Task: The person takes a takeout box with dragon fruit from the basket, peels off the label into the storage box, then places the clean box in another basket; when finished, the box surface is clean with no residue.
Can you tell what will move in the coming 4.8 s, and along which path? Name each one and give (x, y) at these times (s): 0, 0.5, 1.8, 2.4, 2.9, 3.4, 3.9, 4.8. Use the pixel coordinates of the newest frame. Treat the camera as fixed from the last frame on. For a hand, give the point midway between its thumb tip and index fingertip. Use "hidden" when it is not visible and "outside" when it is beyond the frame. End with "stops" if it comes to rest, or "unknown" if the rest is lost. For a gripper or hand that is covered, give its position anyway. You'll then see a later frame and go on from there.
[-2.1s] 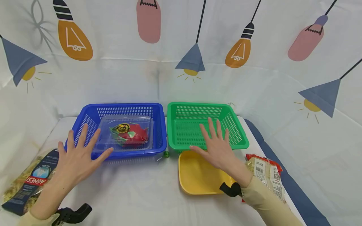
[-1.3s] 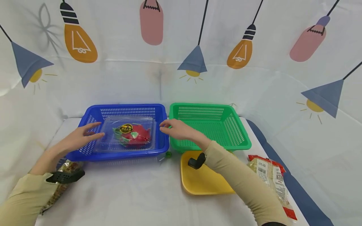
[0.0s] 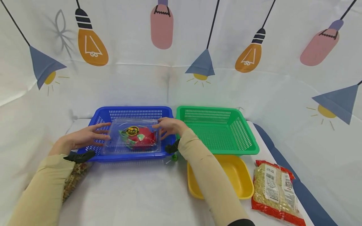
clear plastic takeout box with dragon fruit: (134, 136) (133, 136) (133, 132) (133, 130) (133, 132) (133, 142) (135, 154) (132, 183)
round black and yellow label sticker: (132, 131) (132, 132) (131, 127) (132, 123) (132, 124) (132, 135) (133, 148) (131, 177)
left hand: (107, 130) (107, 132) (104, 127) (104, 121) (103, 120) (101, 128) (102, 142) (103, 167)
right hand: (154, 124) (154, 126) (155, 119) (158, 115) (160, 117) (162, 125) (164, 138) (163, 165)

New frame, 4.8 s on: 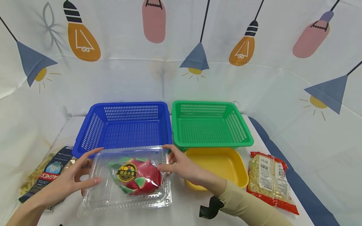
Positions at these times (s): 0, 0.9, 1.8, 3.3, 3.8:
left hand: (98, 163) (106, 171) stops
right hand: (159, 159) (157, 166) (153, 168) (130, 174) (130, 174)

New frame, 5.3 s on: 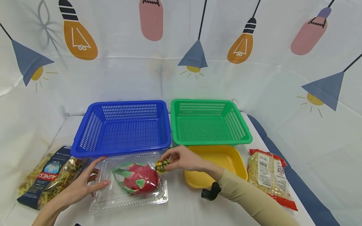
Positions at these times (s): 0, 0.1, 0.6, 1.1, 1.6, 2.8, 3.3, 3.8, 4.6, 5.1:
round black and yellow label sticker: (162, 166) (166, 164) (184, 156) (195, 165) stops
right hand: (162, 168) (167, 166) (185, 161) (197, 166) (196, 166) (193, 167) (200, 167) (205, 167) (186, 166) (161, 167)

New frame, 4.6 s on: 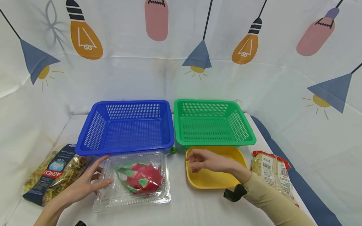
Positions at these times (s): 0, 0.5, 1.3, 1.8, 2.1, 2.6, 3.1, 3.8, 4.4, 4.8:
clear plastic takeout box with dragon fruit: (133, 180) (133, 180) (133, 180) (138, 183) (146, 179) (161, 173) (174, 163) (189, 149) (201, 133) (204, 124)
left hand: (109, 168) (108, 168) (107, 169) (109, 172) (116, 169) (131, 164) (144, 153) (161, 140) (173, 123) (180, 115)
right hand: (189, 167) (164, 166) (161, 166) (167, 166) (176, 163) (192, 158) (205, 149) (219, 137) (228, 122) (230, 115)

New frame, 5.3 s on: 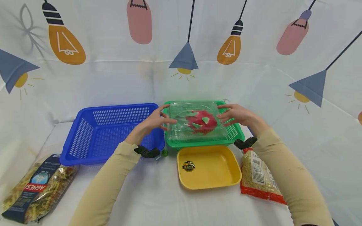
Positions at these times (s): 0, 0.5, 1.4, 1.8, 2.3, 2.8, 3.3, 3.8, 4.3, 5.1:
left hand: (172, 112) (175, 114) (180, 122) (180, 120) (180, 119) (180, 120) (180, 125) (184, 130) (189, 139) (190, 154)
right hand: (218, 112) (219, 115) (220, 123) (219, 122) (219, 121) (219, 121) (221, 121) (221, 123) (219, 127) (218, 130)

